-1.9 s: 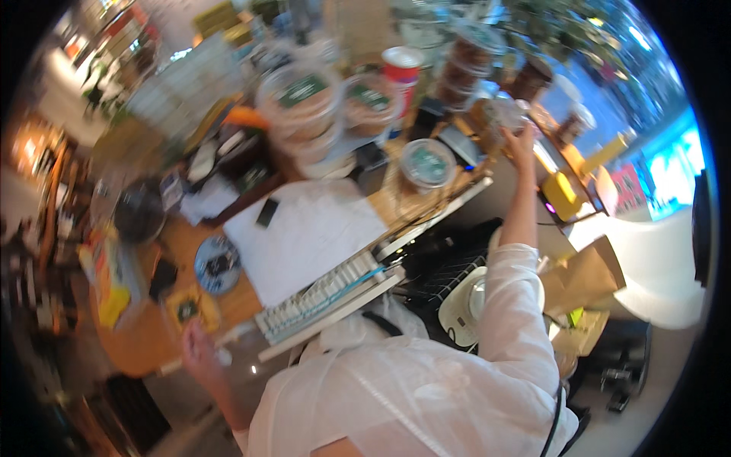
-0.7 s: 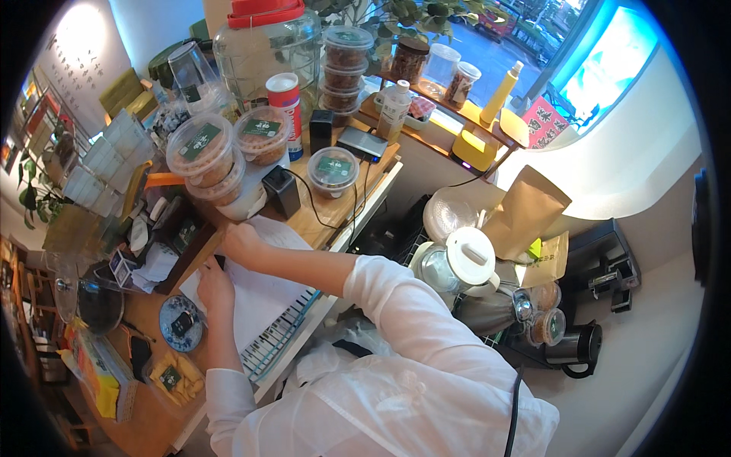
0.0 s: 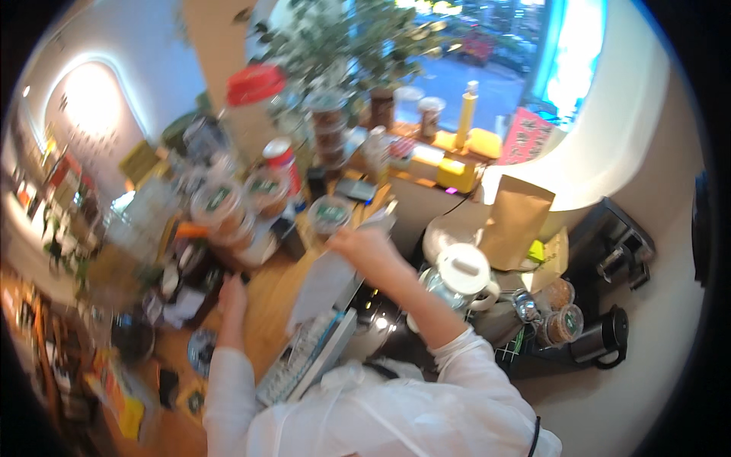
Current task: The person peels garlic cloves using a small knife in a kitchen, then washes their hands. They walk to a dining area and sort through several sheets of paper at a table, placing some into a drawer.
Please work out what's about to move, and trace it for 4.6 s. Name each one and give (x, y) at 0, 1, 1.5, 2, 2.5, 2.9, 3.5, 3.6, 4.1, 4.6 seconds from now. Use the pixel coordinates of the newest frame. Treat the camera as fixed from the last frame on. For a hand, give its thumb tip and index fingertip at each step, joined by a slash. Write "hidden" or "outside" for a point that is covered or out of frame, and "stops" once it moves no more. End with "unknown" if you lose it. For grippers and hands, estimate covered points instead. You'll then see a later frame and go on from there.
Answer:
stack of white papers: (331, 280) (164, 435) (194, 375) (203, 346) (212, 337) (203, 361) (209, 356) (213, 350) (231, 317) (278, 287)
blue patterned dish with car key: (203, 353) (206, 355) (248, 309) (252, 303) (256, 297) stops
sheet with printed text: hidden (162, 434) (191, 377) (201, 348) (212, 334) (245, 229) (242, 273) (241, 286) hidden hidden
densely handwritten sheet with a black mark: hidden hidden hidden hidden hidden (202, 362) (207, 357) (214, 350) (232, 316) (281, 284)
left hand: (236, 282)/(235, 276) outside (186, 419)/(191, 412) (189, 393)/(194, 385) (197, 384)/(201, 375) (173, 393)/(178, 383) (174, 391)/(178, 380) (181, 382)/(187, 372) (211, 375)/(215, 362) (269, 346)/(257, 334)
right hand: (340, 251)/(336, 251) (226, 339)/(224, 331) (272, 297)/(265, 292) (264, 278)/(267, 264) (239, 304)/(239, 299) (276, 222)/(283, 189) (262, 286)/(248, 274) (249, 302)/(240, 293) (266, 281)/(265, 272) (335, 262)/(327, 223)

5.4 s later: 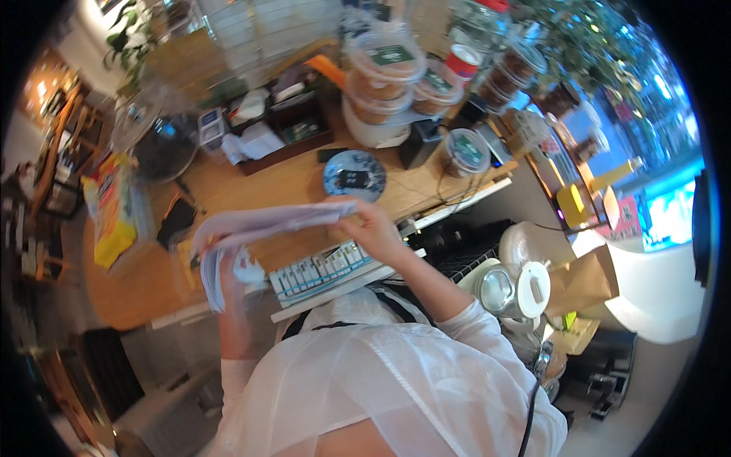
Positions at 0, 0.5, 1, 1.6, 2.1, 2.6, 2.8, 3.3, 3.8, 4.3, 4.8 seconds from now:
stack of white papers: (268, 223) (257, 200) (272, 191) (288, 186) (410, 129) (437, 119) (432, 123) (348, 165) (251, 226) (237, 228) (261, 217)
clear box of yellow snacks: (192, 258) (192, 258) (192, 258) (192, 258) (192, 258) (229, 240) (264, 205) (278, 198) stops
crumpled white tissue: (247, 268) (231, 262) (246, 271) (250, 293) (231, 341) (237, 299) (263, 267) (239, 277) hidden hidden hidden
densely handwritten sheet with a black mark: (268, 223) (257, 200) (272, 191) (288, 186) (410, 129) (437, 119) (432, 123) (348, 165) (251, 226) (326, 136) (371, 159)
sparsely handwritten sheet: hidden hidden hidden hidden hidden hidden hidden hidden hidden (237, 228) (261, 217)
left hand: (228, 243)/(231, 229) (219, 226)/(216, 220) (235, 235)/(229, 233) (239, 245)/(245, 235) (221, 303)/(225, 301) (209, 268)/(210, 259) (236, 237)/(236, 228) (245, 262)/(236, 241) (209, 270)/(224, 261) (198, 259)/(216, 246) (207, 251)/(224, 242)
right hand: (342, 226)/(335, 208) (324, 223)/(318, 208) (322, 225)/(319, 217) (339, 198)/(337, 194) (440, 166)/(441, 158) (461, 151)/(461, 143) (455, 155)/(453, 147) (388, 193)/(386, 187) (306, 205)/(312, 204) (393, 145)/(391, 145) (412, 153)/(408, 157)

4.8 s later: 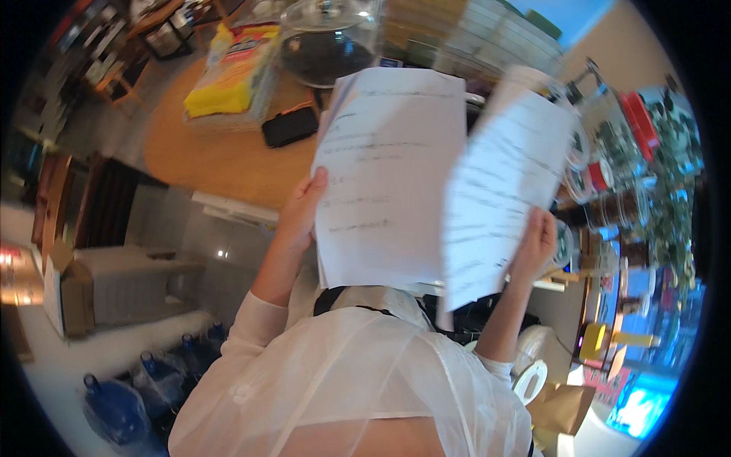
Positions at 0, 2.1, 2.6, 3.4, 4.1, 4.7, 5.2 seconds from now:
stack of white papers: (388, 177) (340, 188) (338, 179) (394, 183) (319, 158) (276, 139) (245, 144)
densely handwritten sheet with a black mark: (503, 194) (339, 194) (347, 178) (357, 159) (319, 158) (276, 139) (245, 144)
left hand: (318, 172)/(335, 176) (324, 221)/(344, 221) (348, 207)/(367, 210) (331, 183)/(343, 187) (253, 173)/(266, 176) (220, 172)/(218, 166) (216, 158)/(217, 156)
right hand: (537, 212)/(530, 212) (377, 216)/(353, 220) (439, 190)/(419, 184) (463, 195)/(438, 191) (374, 187)/(374, 163) (318, 163)/(316, 145) (333, 178)/(337, 156)

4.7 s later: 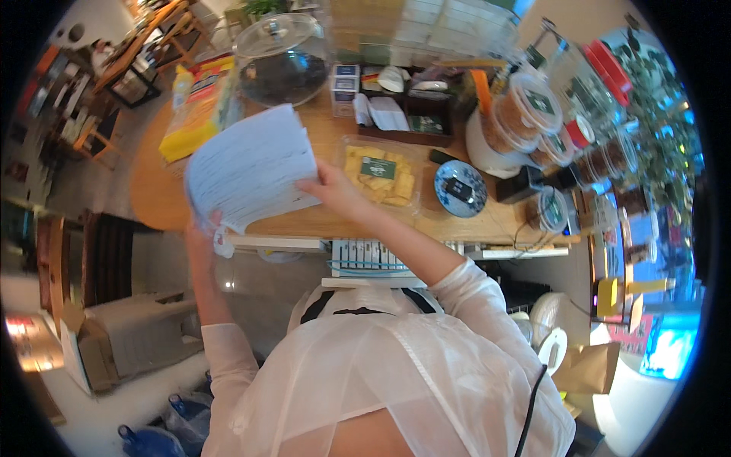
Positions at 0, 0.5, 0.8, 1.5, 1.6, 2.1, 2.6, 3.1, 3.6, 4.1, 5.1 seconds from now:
stack of white papers: (251, 168) (223, 180) (133, 169) (276, 198) (292, 210) (269, 236) (248, 230) (226, 251) (253, 250) (243, 251) (307, 266)
crumpled white tissue: (222, 241) (212, 233) (179, 230) hidden hidden hidden (267, 314) (261, 329) (281, 327) (270, 330) (277, 335)
densely handwritten sheet with a black mark: (251, 168) (216, 179) (120, 165) (248, 166) (267, 174) (239, 186) (218, 193) (198, 224) (225, 222) (214, 220) (301, 256)
white drawer filled with small boxes: (371, 263) (371, 263) (371, 263) (371, 263) (371, 263) (371, 263) (416, 287) (414, 323) (423, 344) (433, 358) (455, 376)
white drawer with blue bundle and cables: (523, 250) (523, 250) (523, 250) (526, 266) (528, 270) (526, 277) (518, 272) stops
left hand: (206, 210)/(204, 204) (200, 196)/(201, 195) (169, 189)/(170, 182) (285, 250)/(290, 233) (301, 261)/(305, 244) (256, 266)/(285, 253) (263, 271)/(271, 257) (243, 286)/(253, 278) (269, 291)/(279, 277) (258, 289)/(267, 281) (274, 290)/(273, 284)
right hand: (296, 183)/(290, 165) (311, 195)/(310, 173) (479, 238)/(479, 232) (458, 258)/(464, 265) (459, 267)/(465, 272) (462, 288)/(477, 281) (414, 293)/(425, 278) (419, 330)/(426, 320) (417, 347)/(424, 339) (415, 351)/(424, 341) (439, 288)/(445, 263)

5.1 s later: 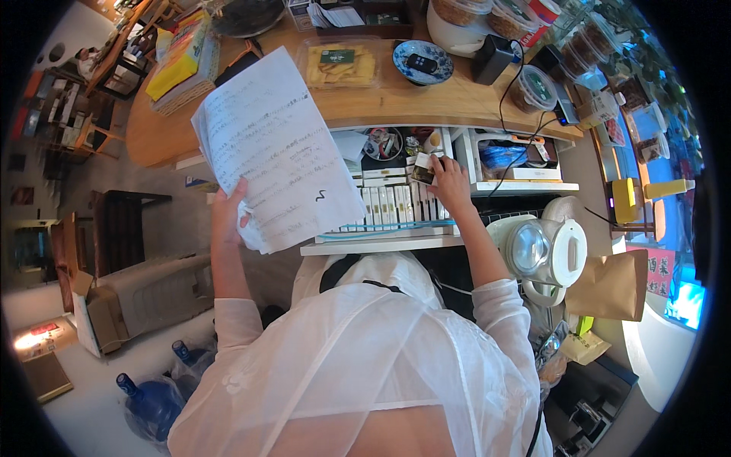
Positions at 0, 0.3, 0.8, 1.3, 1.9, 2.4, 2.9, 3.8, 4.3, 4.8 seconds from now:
stack of white papers: (276, 154) (264, 157) (335, 157) (362, 163) (367, 154) (369, 221) (365, 178) (379, 168) (361, 173) (358, 176)
crumpled white tissue: (250, 231) (226, 230) (285, 232) (323, 234) (323, 225) (323, 231) (328, 230) (330, 230) (321, 223) hidden
densely handwritten sheet with a black mark: (276, 154) (263, 158) (336, 157) (362, 164) (327, 184) (328, 97) (263, 74) (260, 86) stops
sparsely handwritten sheet: hidden hidden hidden hidden (364, 149) (369, 221) (364, 178) (381, 167) (387, 137) (401, 135)
small white, black and gold box: (424, 168) (421, 163) (433, 164) (444, 164) (444, 164) (444, 164) (444, 164) (444, 164) hidden hidden
left hand: (243, 180)/(245, 177) (226, 183)/(227, 181) (291, 182)/(294, 182) (330, 184)/(336, 184) (323, 183)/(332, 180) (333, 192)/(336, 188) (340, 189)/(344, 189) (350, 189)/(355, 178) (328, 174)/(339, 180) (340, 170)/(338, 146)
right hand: (432, 187)/(433, 157) (429, 187)/(425, 157) (414, 154)/(414, 141) (412, 168)/(423, 149) (374, 203)/(367, 188) (381, 73)/(376, 87) (299, 51)/(306, 53) (345, 175)/(356, 175) (394, 142)/(393, 147) (394, 156)/(396, 152)

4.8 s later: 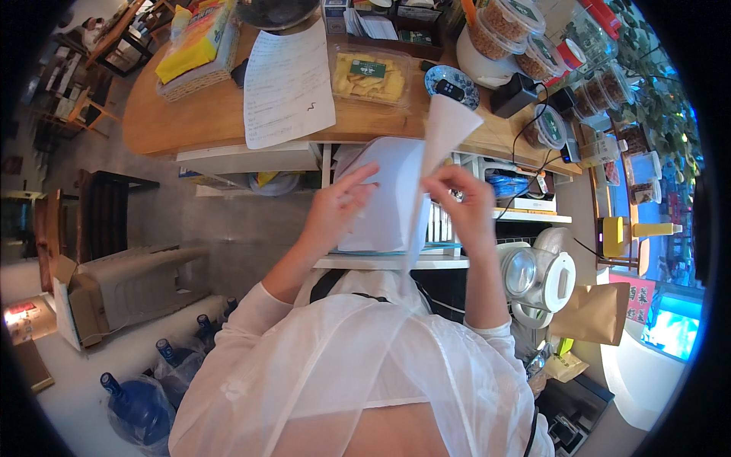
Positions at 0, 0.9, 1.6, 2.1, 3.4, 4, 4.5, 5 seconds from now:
stack of white papers: (383, 197) (383, 197) (416, 142) (388, 185) (313, 235) stops
crumpled white tissue: hidden hidden hidden hidden (278, 200) (291, 188) (300, 189) (304, 187)
sparsely handwritten sheet: (436, 166) (408, 204) (426, 209) (506, 168) (359, 133) (385, 144) (398, 153) (400, 156)
left hand: (367, 189)/(365, 163) (356, 168)/(382, 175) (369, 164)/(383, 169) (341, 161)/(344, 159) (280, 125)/(308, 132) (296, 118)/(312, 126) (308, 117)/(317, 136) (313, 116)/(319, 139)
right hand: (427, 186)/(428, 182) (381, 173)/(385, 179) (409, 176)/(403, 173) (503, 175)/(504, 168) (421, 150)/(416, 147) (436, 170)/(429, 167) (447, 178)/(438, 175) (448, 183)/(440, 180)

